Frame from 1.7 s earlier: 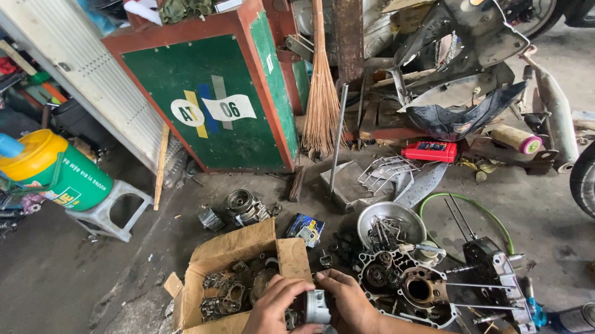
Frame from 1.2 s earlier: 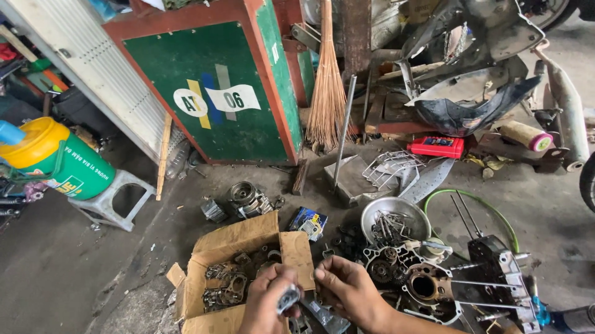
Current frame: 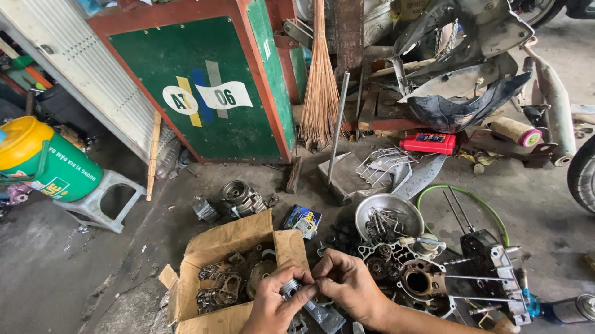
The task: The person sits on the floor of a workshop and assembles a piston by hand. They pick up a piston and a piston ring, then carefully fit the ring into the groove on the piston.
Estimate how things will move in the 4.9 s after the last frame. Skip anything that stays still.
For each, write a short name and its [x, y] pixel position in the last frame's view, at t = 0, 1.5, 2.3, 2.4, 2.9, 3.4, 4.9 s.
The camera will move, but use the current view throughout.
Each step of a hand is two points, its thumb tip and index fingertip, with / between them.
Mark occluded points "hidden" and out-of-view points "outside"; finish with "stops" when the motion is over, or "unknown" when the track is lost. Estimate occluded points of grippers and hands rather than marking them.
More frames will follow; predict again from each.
silver piston: [291, 289] [348, 263] [373, 250] [375, 249] [380, 243] [383, 242] [372, 231]
thin steel piston ring: [311, 281] [356, 248] [379, 235] [381, 235] [387, 229] [394, 233] [389, 223]
left hand: [315, 289]/[311, 285] [383, 273]/[358, 235] [391, 269]/[385, 229] [394, 270]/[389, 229] [396, 265]/[398, 224] [408, 268]/[402, 221] [386, 245]/[381, 214]
right hand: [318, 286]/[325, 280] [362, 240]/[362, 244] [377, 228]/[370, 229] [379, 228]/[372, 228] [386, 219]/[380, 223] [386, 223]/[371, 217] [398, 223]/[400, 220]

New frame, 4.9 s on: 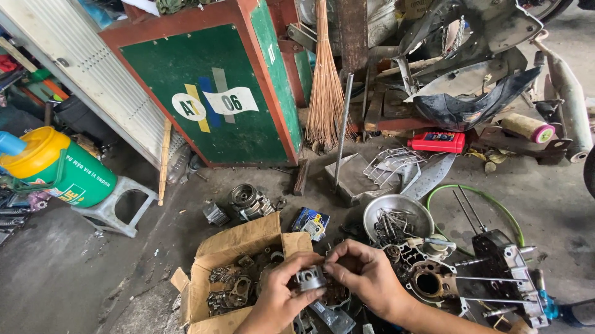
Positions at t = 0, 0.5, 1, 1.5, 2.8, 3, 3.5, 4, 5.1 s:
silver piston: [311, 278] [306, 279] [308, 282] [307, 282] [305, 283] [307, 291] [307, 303] [307, 305] [305, 292]
left hand: [323, 289]/[318, 262] [314, 286]/[310, 259] [314, 287]/[313, 263] [315, 286]/[316, 261] [311, 289]/[315, 257] [313, 295]/[315, 268] [314, 310]/[317, 279] [310, 306]/[313, 285] [310, 306]/[307, 262]
right hand: [330, 268]/[332, 264] [325, 281]/[325, 276] [323, 284]/[326, 279] [324, 285]/[324, 276] [321, 307]/[322, 290] [323, 301]/[322, 287] [323, 309]/[329, 307] [316, 316]/[325, 315] [319, 303]/[326, 301]

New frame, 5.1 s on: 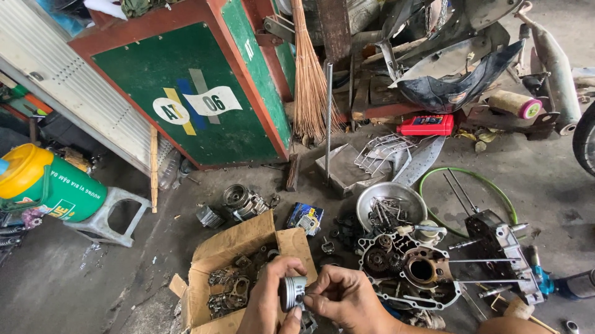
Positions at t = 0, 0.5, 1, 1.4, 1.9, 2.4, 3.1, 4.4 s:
silver piston: [293, 293] [296, 288] [299, 287] [305, 288] [295, 282] [297, 278] [304, 293] [305, 287]
left hand: [299, 308]/[294, 262] [299, 304]/[301, 264] [301, 302]/[302, 264] [307, 303]/[309, 267] [302, 295]/[300, 261] [309, 297]/[304, 250] [304, 297]/[309, 283] [334, 291]/[322, 272]
right hand: [309, 302]/[316, 300] [311, 293]/[317, 291] [313, 292]/[316, 292] [314, 290]/[321, 289] [310, 284]/[312, 285] [312, 284]/[311, 279] [315, 286]/[319, 284] [334, 266]/[329, 270]

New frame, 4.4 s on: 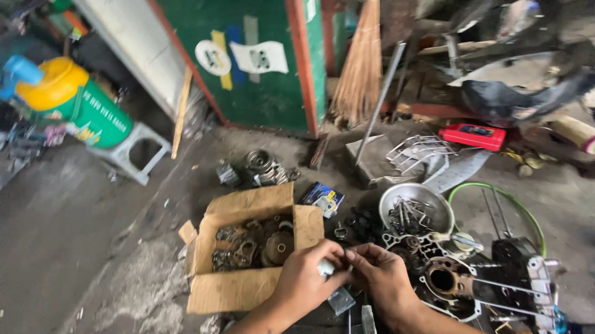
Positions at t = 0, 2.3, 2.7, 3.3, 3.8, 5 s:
silver piston: [325, 268] hidden hidden hidden [297, 271] [300, 271]
white piston ring packet: [324, 205] [290, 191] [298, 187] [325, 265] [328, 270] [328, 273]
left hand: [353, 275]/[343, 255] [287, 194]/[282, 183] [290, 180]/[290, 184] [309, 269]/[311, 255] [310, 270]/[312, 259] [312, 264]/[312, 257]

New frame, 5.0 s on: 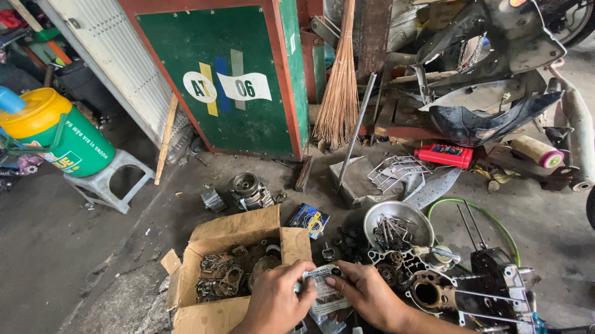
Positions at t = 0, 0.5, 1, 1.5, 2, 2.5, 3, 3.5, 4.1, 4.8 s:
silver piston: [297, 288] [299, 284] [300, 280] hidden hidden hidden hidden hidden hidden [274, 263]
white piston ring packet: [324, 289] [324, 282] [324, 276] [329, 276] [329, 268] [331, 268] [325, 271] [325, 267] [320, 264] [310, 319]
left hand: [311, 281]/[310, 273] [314, 271]/[305, 269] [319, 278]/[315, 260] [324, 275]/[322, 269] [329, 291]/[327, 281] [325, 268]/[322, 251] [316, 272]/[316, 262] [310, 263]/[310, 258] [311, 267]/[312, 261] [296, 254]/[296, 248]
right hand: [331, 283]/[326, 283] [328, 285]/[320, 265] [331, 273]/[320, 255] [336, 265]/[319, 254] [346, 256]/[324, 249] [338, 271]/[327, 239] [335, 293]/[323, 241] [337, 287]/[327, 244] [333, 287]/[331, 269] [325, 330]/[325, 325]

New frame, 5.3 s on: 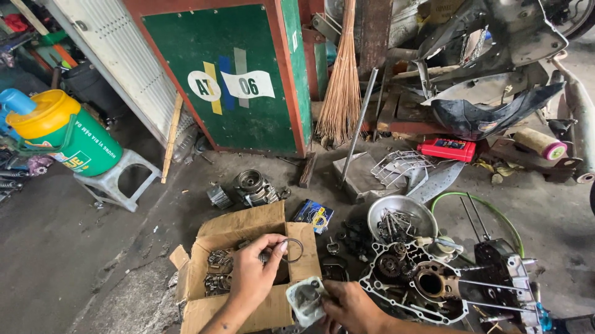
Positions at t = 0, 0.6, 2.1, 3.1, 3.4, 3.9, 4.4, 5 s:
silver piston: [265, 257] [268, 259] [298, 266] [298, 282] [296, 280] [301, 290] [295, 284] [303, 263]
dark piston ring: [291, 250] [295, 256] [315, 269] [322, 258] [316, 258] [316, 263] [315, 259] [342, 248]
left hand: [285, 245]/[286, 239] [287, 253]/[290, 250] [296, 253]/[305, 252] [310, 259]/[306, 266] [306, 257]/[302, 262] [310, 262]/[313, 269] [304, 257]/[308, 264] [294, 260]/[313, 242]
right hand: [325, 304]/[321, 304] [312, 292]/[313, 268] [312, 284]/[316, 273] [329, 257]/[330, 250] [332, 249]/[331, 252] [329, 251]/[332, 252] [339, 274]/[328, 256] [340, 248]/[338, 242]

